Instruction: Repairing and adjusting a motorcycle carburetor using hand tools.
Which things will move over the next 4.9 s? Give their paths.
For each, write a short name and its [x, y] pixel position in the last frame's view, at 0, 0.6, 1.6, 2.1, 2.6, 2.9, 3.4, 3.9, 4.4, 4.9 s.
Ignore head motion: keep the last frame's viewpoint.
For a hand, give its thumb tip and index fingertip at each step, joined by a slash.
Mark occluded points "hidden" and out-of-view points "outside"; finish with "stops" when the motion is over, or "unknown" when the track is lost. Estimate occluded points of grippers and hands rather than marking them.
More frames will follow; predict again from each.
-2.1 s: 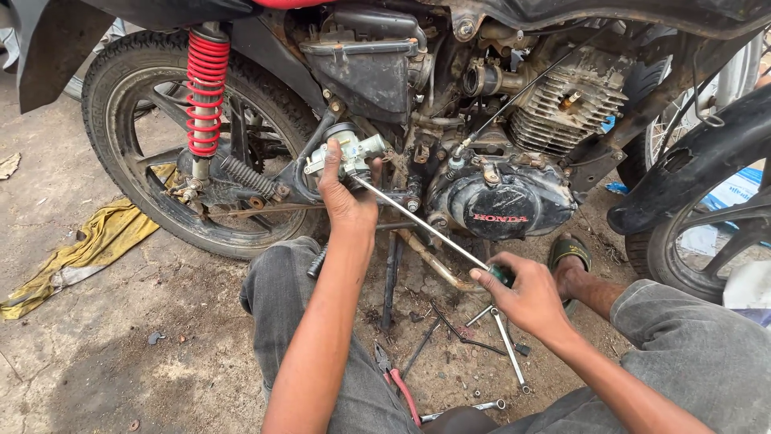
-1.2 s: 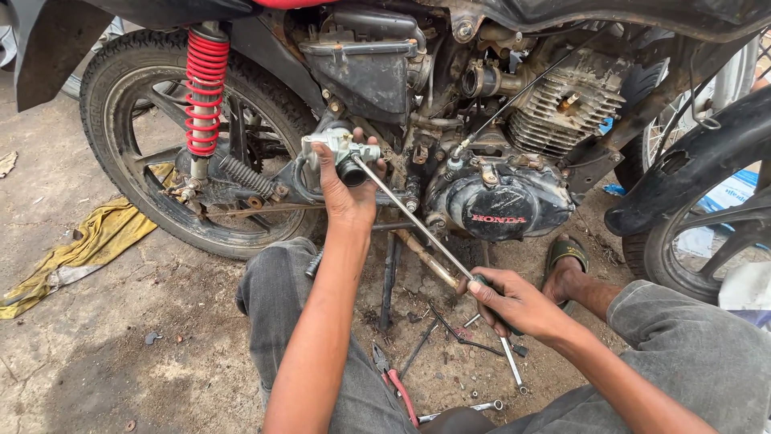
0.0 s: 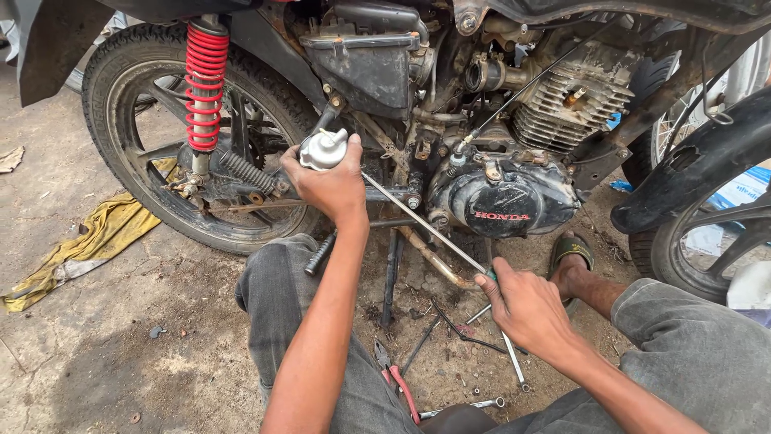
silver carburetor: [324, 151] [333, 151] [331, 147] [328, 148] [330, 148] [331, 147] [333, 158] [333, 159] [333, 161] [347, 163]
left hand: [354, 136]/[304, 144] [361, 144]/[314, 142] [308, 134]/[295, 140] [310, 138]/[301, 133] [311, 138]/[300, 136] [304, 141]/[304, 133] [306, 135]/[303, 137] [285, 141]/[315, 141] [292, 133]/[303, 148] [315, 128]/[332, 138]
right hand: [478, 279]/[500, 279] [473, 282]/[493, 292] [475, 277]/[495, 287] [474, 277]/[500, 276] [474, 276]/[499, 272] [477, 283]/[493, 282] [478, 271]/[487, 256] [486, 269]/[506, 271] [492, 271]/[512, 274] [505, 268]/[521, 261]

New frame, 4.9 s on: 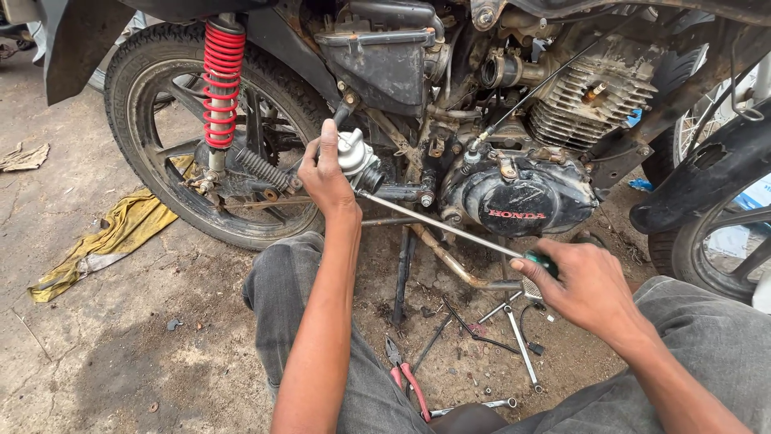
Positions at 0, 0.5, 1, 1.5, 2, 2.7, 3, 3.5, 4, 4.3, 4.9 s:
silver carburetor: [357, 159] [363, 160] [359, 161] [353, 156] [361, 156] [366, 157] [372, 157] [356, 159] [353, 158] [355, 160] [362, 158]
long green-handled screwdriver: [460, 233] [463, 233] [467, 230] [453, 240] [449, 250] [450, 251] [451, 253] [456, 248] [470, 223] [470, 223] [478, 218]
left hand: [325, 124]/[342, 134] [346, 129]/[340, 124] [333, 132]/[345, 139] [332, 129]/[332, 136] [346, 132]/[342, 134] [352, 134]/[348, 137] [357, 135]/[355, 135] [327, 136]/[339, 127] [321, 138]/[333, 129] [324, 138]/[335, 130] [335, 137]/[346, 128]
right hand: [515, 265]/[532, 259] [518, 265]/[534, 258] [523, 264]/[545, 245] [504, 279]/[533, 276] [494, 287]/[517, 291] [492, 287]/[517, 298] [493, 291]/[513, 302] [511, 276]/[525, 306] [517, 256]/[535, 275] [517, 255]/[531, 273] [518, 254]/[550, 260]

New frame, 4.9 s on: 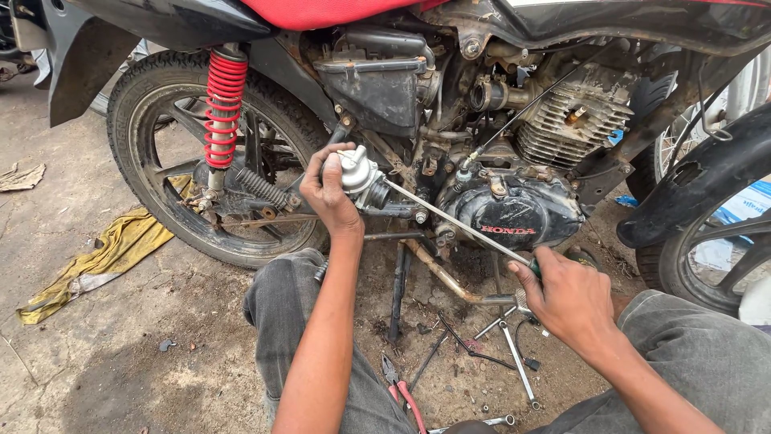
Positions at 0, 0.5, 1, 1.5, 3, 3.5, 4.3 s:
silver carburetor: [360, 176] [418, 202] [425, 202] [429, 210] [374, 177] [385, 179] [395, 178]
long green-handled screwdriver: [472, 233] [477, 284] [475, 290] [472, 301] [446, 271] [449, 274] [450, 307]
left hand: [334, 156]/[345, 148] [410, 178]/[409, 177] [420, 179]/[418, 178] [429, 187]/[427, 185] [354, 151]/[360, 149] [376, 154]/[374, 156] [381, 152]/[381, 151]
right hand: [511, 267]/[543, 273] [507, 335]/[519, 339] [501, 331]/[514, 359] [495, 339]/[508, 376] [480, 307]/[498, 320] [485, 310]/[502, 323] [471, 331]/[484, 367]

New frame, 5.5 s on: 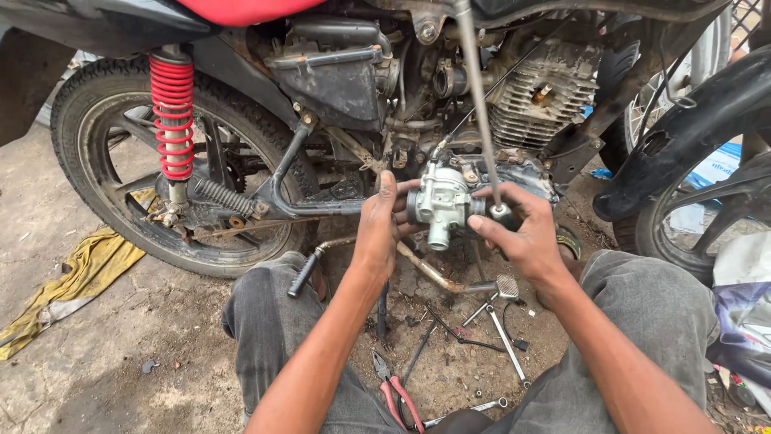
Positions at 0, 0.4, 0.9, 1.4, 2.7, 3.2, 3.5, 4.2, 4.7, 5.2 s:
silver carburetor: [442, 203] [454, 214] [449, 215] [455, 221] [433, 284] [418, 276] [403, 264] [403, 261] [408, 267] [454, 259]
long green-handled screwdriver: [484, 127] [543, 126] [519, 125] [502, 138] [468, 272] [461, 304] [453, 320] [433, 369] stops
left hand: [384, 174]/[422, 183] [420, 189]/[447, 184] [415, 187]/[448, 191] [453, 237]/[461, 198] [433, 289]/[412, 270] [411, 279]/[409, 268] [399, 263]/[397, 253] [367, 238]/[409, 245] [361, 229]/[411, 240] [465, 337]/[434, 204]
right hand: [470, 223]/[475, 201] [499, 211]/[487, 199] [490, 199]/[479, 201] [486, 188]/[477, 210] [498, 300]/[512, 306] [481, 333]/[491, 336] [471, 345]/[486, 352] [430, 267]/[427, 258] [410, 289]/[415, 249] [444, 272]/[464, 236]

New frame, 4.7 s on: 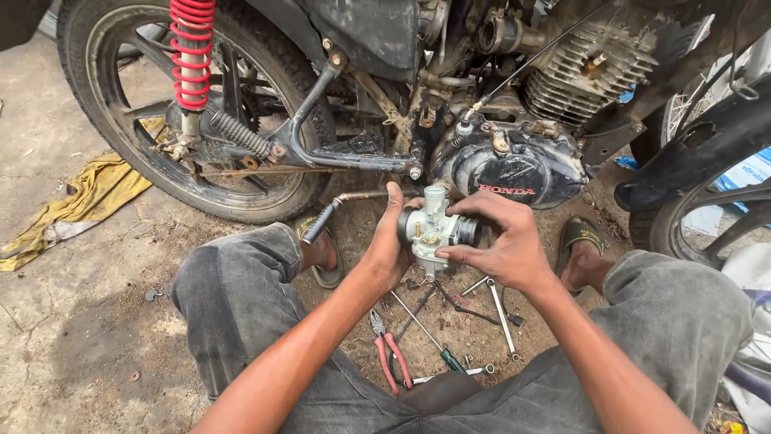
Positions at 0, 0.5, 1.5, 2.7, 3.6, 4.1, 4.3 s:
silver carburetor: [436, 231] [490, 227] [479, 233] [504, 190] [496, 196] [523, 234] [515, 229]
small black sensor with cable and plug: [504, 304] [504, 304] [503, 279] [637, 177] [535, 206] [558, 190] [542, 192]
left hand: [389, 186]/[438, 203] [489, 309]/[476, 166] [491, 273]/[471, 172] [524, 240]/[492, 120] [509, 243]/[498, 149] [525, 289]/[537, 184] [520, 282]/[526, 180]
right hand: [439, 254]/[449, 212] [476, 240]/[503, 204] [509, 306]/[510, 297] [630, 171]/[633, 168] [523, 215]/[524, 196] [582, 169]/[575, 128] [562, 175]/[559, 148]

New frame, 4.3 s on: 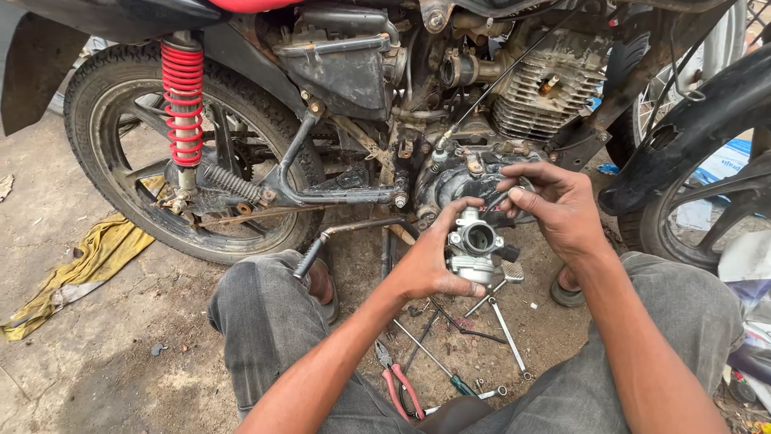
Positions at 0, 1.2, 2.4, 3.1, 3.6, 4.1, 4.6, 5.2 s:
silver carburetor: [475, 247] [437, 309] [412, 339] [534, 254] [514, 227] [513, 233] [520, 229] [522, 233]
small black sensor with cable and plug: [496, 211] [450, 242] [465, 234] [550, 211] [565, 235] [562, 254] [554, 209] [573, 219]
left hand: [483, 295]/[480, 202] [462, 362]/[417, 255] [431, 390]/[385, 297] [562, 312]/[521, 197] [544, 271]/[503, 176] [534, 270]/[502, 171] [525, 261]/[506, 174] [525, 262]/[508, 183]
right hand: [512, 195]/[507, 171] [454, 219]/[443, 210] [477, 209]/[470, 209] [560, 185]/[547, 179] [581, 199]/[566, 191] [575, 207]/[558, 201] [554, 216]/[543, 190] [567, 232]/[577, 203]

